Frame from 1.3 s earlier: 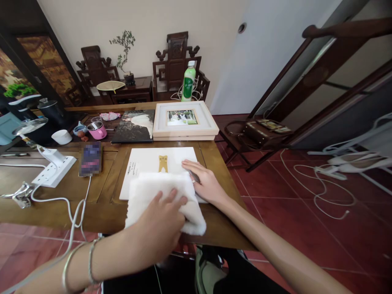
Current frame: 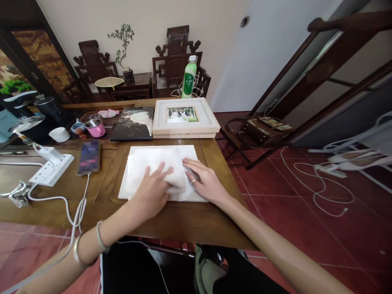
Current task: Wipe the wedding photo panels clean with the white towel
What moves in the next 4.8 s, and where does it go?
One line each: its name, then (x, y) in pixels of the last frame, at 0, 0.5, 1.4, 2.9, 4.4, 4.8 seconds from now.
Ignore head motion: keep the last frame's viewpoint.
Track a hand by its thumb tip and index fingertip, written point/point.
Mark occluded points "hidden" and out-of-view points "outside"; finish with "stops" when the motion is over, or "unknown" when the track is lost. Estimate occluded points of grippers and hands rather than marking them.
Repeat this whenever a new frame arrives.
white towel: (157, 173) (157, 176) (149, 204) (128, 174) (135, 173) (134, 185)
left hand: (164, 190)/(175, 187) (166, 197)/(177, 193) (161, 231)/(166, 228) (137, 191)/(146, 190) (147, 188)/(157, 184) (149, 202)/(157, 202)

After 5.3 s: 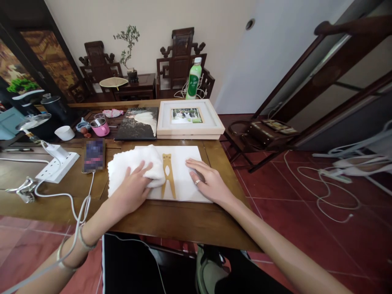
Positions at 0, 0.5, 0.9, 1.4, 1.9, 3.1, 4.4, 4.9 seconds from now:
white towel: (135, 170) (144, 188) (154, 183) (154, 165) (154, 162) (157, 173) (155, 178) (155, 166)
left hand: (148, 185)/(158, 180) (159, 210)/(166, 207) (167, 204)/(175, 200) (171, 180)/(173, 176) (169, 175)/(172, 171) (173, 194)/(174, 190) (170, 197)/(174, 194) (171, 182)/(172, 178)

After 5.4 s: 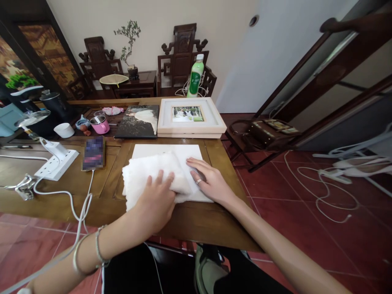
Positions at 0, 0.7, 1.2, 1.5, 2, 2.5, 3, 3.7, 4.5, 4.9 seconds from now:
white towel: (156, 178) (155, 179) (152, 156) (157, 173) (140, 154) (133, 192) (134, 173) (137, 148) (145, 147) (160, 147)
left hand: (173, 200)/(173, 196) (172, 199)/(171, 197) (163, 172)/(171, 169) (158, 192)/(175, 192) (138, 171)/(154, 172) (122, 210)/(140, 216) (133, 197)/(146, 198) (139, 160)/(150, 159) (153, 157)/(164, 156) (164, 159)/(174, 159)

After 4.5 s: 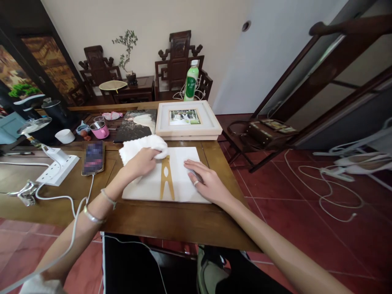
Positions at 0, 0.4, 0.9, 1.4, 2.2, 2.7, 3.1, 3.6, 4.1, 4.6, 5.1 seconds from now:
white towel: (143, 151) (157, 151) (164, 152) (166, 152) (160, 210) (151, 158) (161, 178) (159, 169) (142, 156) (136, 202) (135, 154)
left hand: (151, 161)/(162, 160) (162, 162)/(171, 162) (169, 160)/(179, 162) (169, 164)/(178, 165) (169, 249)/(180, 245) (157, 175)/(168, 171) (169, 199)/(178, 196) (165, 194)/(177, 190) (152, 173)/(160, 168) (151, 223)/(154, 228) (154, 166)/(154, 162)

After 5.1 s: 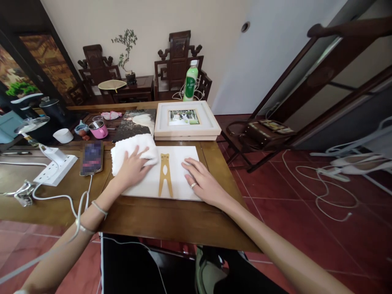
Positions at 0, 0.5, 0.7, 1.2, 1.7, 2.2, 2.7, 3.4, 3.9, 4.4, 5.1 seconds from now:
white towel: (134, 154) (132, 180) (131, 158) (157, 150) (160, 153) (162, 193) (163, 156) (177, 174) (159, 162) (166, 149) (163, 170)
left hand: (153, 166)/(153, 162) (143, 199)/(150, 198) (149, 168)/(150, 167) (173, 159)/(167, 166) (176, 164)/(178, 161) (182, 221)/(180, 217) (181, 173)/(180, 168) (194, 200)/(190, 197) (174, 175)/(174, 173) (185, 159)/(185, 159) (180, 184)/(181, 183)
right hand: (185, 175)/(179, 166) (186, 175)/(179, 164) (186, 175)/(179, 164) (186, 175)/(179, 164) (186, 175)/(179, 166) (190, 173)/(182, 162) (190, 174)/(182, 162) (200, 160)/(195, 152) (189, 173)/(182, 162) stops

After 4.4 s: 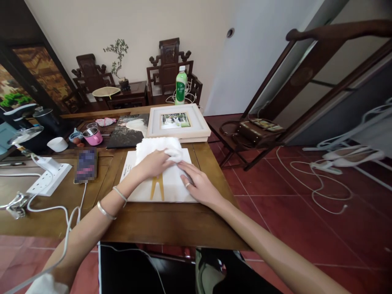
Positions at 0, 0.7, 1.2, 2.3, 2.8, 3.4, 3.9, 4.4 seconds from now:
white towel: (159, 154) (156, 174) (132, 156) (132, 180) (131, 154) (129, 193) (147, 168) (149, 167)
left hand: (177, 162)/(177, 163) (173, 188)/(175, 186) (147, 161)/(140, 172) (128, 201)/(141, 201) (133, 169)/(144, 167) (123, 215)/(144, 217) (151, 189)/(167, 186) (153, 183)/(169, 180)

